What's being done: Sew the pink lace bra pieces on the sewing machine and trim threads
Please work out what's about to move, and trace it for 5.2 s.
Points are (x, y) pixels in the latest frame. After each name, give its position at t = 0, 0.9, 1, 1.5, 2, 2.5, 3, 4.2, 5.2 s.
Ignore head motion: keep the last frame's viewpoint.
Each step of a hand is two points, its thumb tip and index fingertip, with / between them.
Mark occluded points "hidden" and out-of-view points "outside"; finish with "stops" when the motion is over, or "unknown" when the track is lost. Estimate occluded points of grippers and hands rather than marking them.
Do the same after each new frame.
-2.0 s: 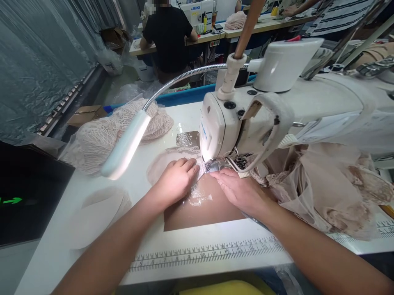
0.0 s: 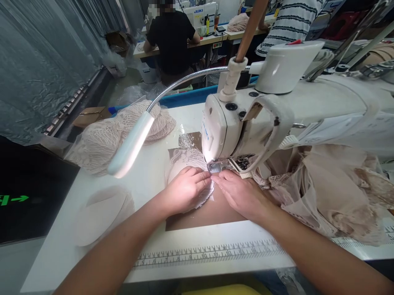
pink lace and mesh bra piece: (189, 179) (185, 172) (185, 172) (185, 172) (184, 171) (183, 171) (183, 172) (178, 167) (164, 162)
left hand: (207, 189)/(214, 181) (202, 183)/(208, 174) (204, 186)/(210, 177) (202, 188)/(212, 180) (209, 189)/(212, 178) (205, 190)/(210, 183) (208, 188)/(212, 177) (204, 183)/(207, 174) (181, 168)/(182, 156)

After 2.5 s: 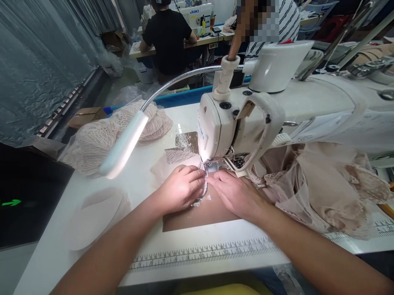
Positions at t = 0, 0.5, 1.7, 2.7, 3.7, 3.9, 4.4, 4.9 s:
pink lace and mesh bra piece: (180, 171) (180, 172) (175, 167) (162, 161) stops
pink lace bra piece with oval pad: (98, 218) (98, 218) (98, 218) (98, 218) (153, 265) (195, 228) (201, 217) (198, 209)
left hand: (202, 189)/(207, 182) (205, 187)/(209, 176) (201, 183)/(204, 173) (178, 168)/(179, 156) (159, 215)/(154, 237) (196, 184)/(193, 199) (207, 208)/(209, 198) (208, 202)/(206, 177)
right hand: (218, 185)/(206, 179) (219, 182)/(209, 178) (220, 182)/(207, 176) (219, 183)/(207, 181) (216, 187)/(207, 181) (218, 186)/(208, 182) (215, 196)/(214, 201) (216, 188)/(209, 183)

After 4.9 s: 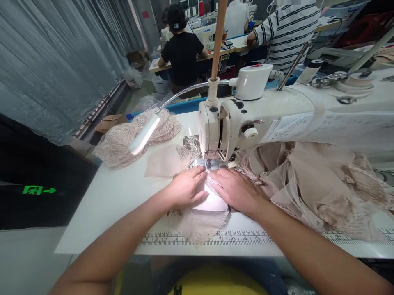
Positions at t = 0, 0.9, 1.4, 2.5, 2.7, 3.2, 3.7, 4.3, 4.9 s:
pink lace bra piece with oval pad: (201, 204) (192, 191) (192, 192) (191, 187) stops
left hand: (208, 193)/(208, 173) (201, 184)/(207, 177) (206, 188)/(210, 179) (197, 175)/(197, 167) (181, 173)/(170, 180) (193, 175)/(193, 174) (191, 177)/(192, 174) (189, 178)/(185, 180) (188, 172)/(189, 160)
right hand: (216, 183)/(211, 179) (221, 176)/(212, 177) (221, 180)/(211, 182) (218, 177)/(209, 176) (211, 190)/(206, 190) (211, 191)/(207, 191) (212, 187)/(208, 187) (212, 187)/(210, 188) (213, 188)/(211, 190)

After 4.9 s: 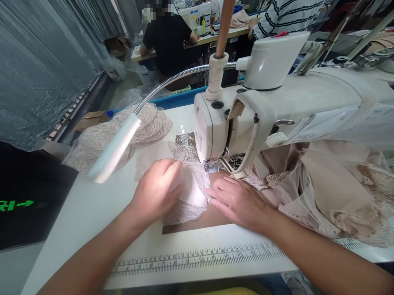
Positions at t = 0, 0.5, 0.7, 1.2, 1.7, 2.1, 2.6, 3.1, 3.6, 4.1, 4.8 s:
pink lace bra piece with oval pad: (186, 192) (183, 192) (183, 192) (184, 193) (185, 190) (185, 188) (186, 185) stops
left hand: (184, 182)/(184, 167) (200, 191)/(209, 185) (199, 192)/(210, 185) (197, 188)/(209, 177) (197, 187)/(207, 177) (194, 186)/(204, 178) (185, 180)/(183, 179) (187, 184)/(185, 183) (181, 172)/(178, 169) (197, 191)/(209, 180) (197, 185)/(207, 176)
right hand: (214, 197)/(211, 198) (218, 191)/(210, 192) (219, 185)/(209, 183) (217, 183)/(209, 181) (220, 183)/(209, 181) (218, 184)/(208, 182) (214, 194)/(209, 192) (212, 191)/(209, 189) (215, 190)/(211, 189) (217, 183)/(209, 182) (217, 184)/(209, 185)

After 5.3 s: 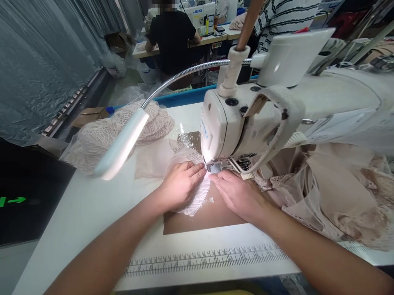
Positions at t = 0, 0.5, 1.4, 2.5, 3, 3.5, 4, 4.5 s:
left hand: (199, 182)/(208, 170) (200, 203)/(200, 197) (205, 188)/(211, 177) (202, 189)/(197, 194) (201, 192)/(203, 191) (203, 200)/(209, 194) (203, 201)/(209, 193) (202, 187)/(209, 180)
right hand: (221, 183)/(209, 179) (222, 188)/(209, 183) (223, 186)/(210, 183) (218, 196)/(210, 196) (213, 207)/(206, 200) (212, 211)/(204, 200) (223, 196)/(212, 197) (223, 199)/(215, 200)

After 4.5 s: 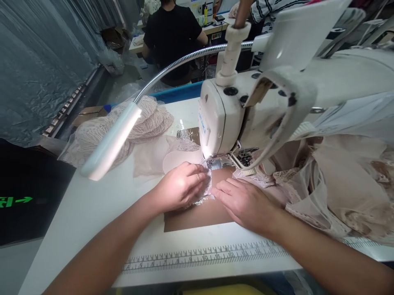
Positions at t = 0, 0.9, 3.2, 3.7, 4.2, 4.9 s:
pink lace bra piece with oval pad: (186, 170) (186, 166) (193, 183) (192, 182) (191, 180) (189, 177)
left hand: (202, 184)/(209, 177) (204, 183)/(211, 173) (205, 189)/(205, 185) (208, 192)/(212, 175) (202, 191)/(203, 194) (209, 193)/(212, 183)
right hand: (224, 195)/(216, 196) (226, 184)/(214, 180) (225, 179)/(213, 179) (227, 184)/(215, 184) (227, 185)/(210, 179) (219, 193)/(224, 202)

